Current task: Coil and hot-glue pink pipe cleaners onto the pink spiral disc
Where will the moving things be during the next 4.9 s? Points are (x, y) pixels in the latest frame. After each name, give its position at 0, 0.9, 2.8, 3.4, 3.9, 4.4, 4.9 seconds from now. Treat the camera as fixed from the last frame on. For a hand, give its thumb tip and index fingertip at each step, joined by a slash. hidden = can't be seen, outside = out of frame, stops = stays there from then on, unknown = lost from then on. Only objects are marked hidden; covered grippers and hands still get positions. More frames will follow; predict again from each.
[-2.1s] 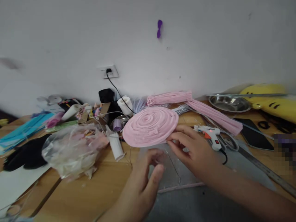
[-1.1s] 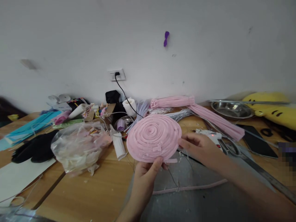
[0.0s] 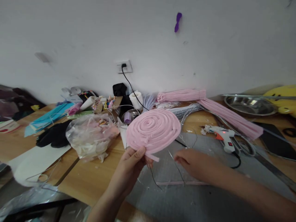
pink spiral disc on wire frame: (154, 130) (170, 113) (170, 136) (170, 133) (168, 108) (165, 105) (167, 107)
white hot glue gun: (222, 136) (222, 136) (222, 136) (222, 136) (231, 116) (228, 108) (227, 110)
left hand: (148, 147)/(151, 161) (170, 121)/(168, 134) (169, 175)/(175, 169) (174, 162)/(180, 165) (160, 118)/(166, 115) (156, 116)/(162, 113) (158, 120)/(166, 116)
right hand: (180, 158)/(176, 165) (206, 163)/(207, 169) (206, 162)/(197, 158) (222, 135)/(229, 146) (223, 127)/(226, 135) (222, 126)/(209, 130) (220, 127)/(212, 133)

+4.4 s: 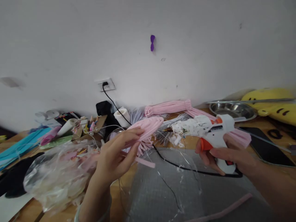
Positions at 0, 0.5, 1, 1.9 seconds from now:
white hot glue gun: (210, 131) (210, 132) (211, 132) (239, 104)
left hand: (136, 145)/(141, 141) (139, 149)/(145, 146) (139, 150)/(146, 147) (128, 148)/(130, 146)
right hand: (209, 151)/(197, 155) (207, 151)/(201, 157) (208, 154)/(207, 162) (227, 112)/(221, 111)

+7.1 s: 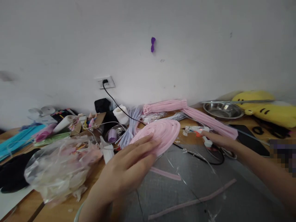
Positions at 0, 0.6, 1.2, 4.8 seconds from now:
pink spiral disc on wire frame: (156, 138) (161, 146) (168, 157) (168, 154)
white hot glue gun: (198, 131) (200, 138) stops
left hand: (149, 160)/(155, 160) (154, 177)/(165, 172) (167, 188)/(177, 198) (172, 186)/(186, 183)
right hand: (199, 132)/(204, 143) (201, 142)/(194, 138) (201, 156)/(196, 159) (204, 202)/(193, 198)

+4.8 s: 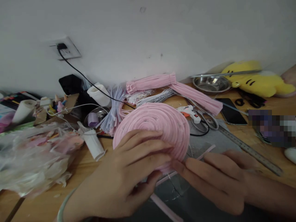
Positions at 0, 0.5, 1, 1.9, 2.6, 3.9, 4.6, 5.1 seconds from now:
pink spiral disc on wire frame: (152, 134) (151, 134) (146, 135) (145, 136) (142, 135) (142, 132) (143, 135) (143, 135)
left hand: (155, 168)/(171, 162) (154, 164)/(171, 156) (140, 164)/(165, 150) (136, 168)/(166, 154) (138, 169)/(165, 155) (139, 167)/(170, 149) (136, 172)/(173, 147) (134, 173)/(174, 150)
right hand: (189, 178)/(178, 173) (188, 166)/(175, 167) (184, 155)/(180, 161) (179, 159)/(177, 170) (158, 197)/(148, 195) (165, 180)/(150, 183) (179, 156)/(178, 171) (180, 156)/(176, 169)

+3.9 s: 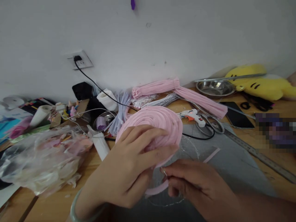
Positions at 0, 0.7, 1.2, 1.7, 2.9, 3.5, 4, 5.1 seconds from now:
pink spiral disc on wire frame: (150, 134) (151, 136) (151, 136) (153, 140) (153, 134) (157, 142) (156, 131) (116, 107)
white hot glue gun: (193, 117) (193, 117) (193, 117) (193, 117) (193, 117) (193, 117) (193, 117) (202, 94)
left hand: (148, 166)/(177, 150) (145, 170)/(179, 148) (144, 172)/(180, 150) (150, 169)/(176, 143) (135, 137)/(149, 120) (148, 147)/(156, 126) (156, 162)/(164, 152) (100, 125)/(104, 116)
right hand: (173, 179)/(158, 182) (185, 157)/(184, 170) (186, 157)/(183, 169) (197, 148)/(202, 158) unknown

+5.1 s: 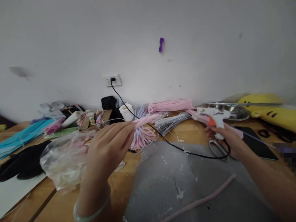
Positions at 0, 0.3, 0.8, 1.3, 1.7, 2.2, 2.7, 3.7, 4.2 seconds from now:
pink spiral disc on wire frame: (145, 121) (148, 127) (150, 129) (150, 130) (150, 130) (151, 130) (150, 130) (154, 131) (155, 133)
white hot glue gun: (214, 117) (226, 120) (214, 139) (218, 142) (217, 141) (216, 140) (218, 139) (201, 136) (201, 136)
left hand: (132, 133)/(137, 126) (140, 137)/(144, 134) (142, 141)/(148, 137) (142, 141)/(148, 137) (142, 142)/(149, 137) (143, 143)/(150, 139) (143, 143)/(151, 140) (156, 148)/(161, 147) (158, 152)/(164, 147)
right hand: (212, 127)/(208, 134) (228, 139)/(227, 159) (209, 165)/(235, 180) (213, 170)/(238, 185) (212, 168)/(235, 184) (208, 168)/(230, 184) (211, 165)/(226, 180) (203, 148)/(199, 144) (186, 154)/(182, 156)

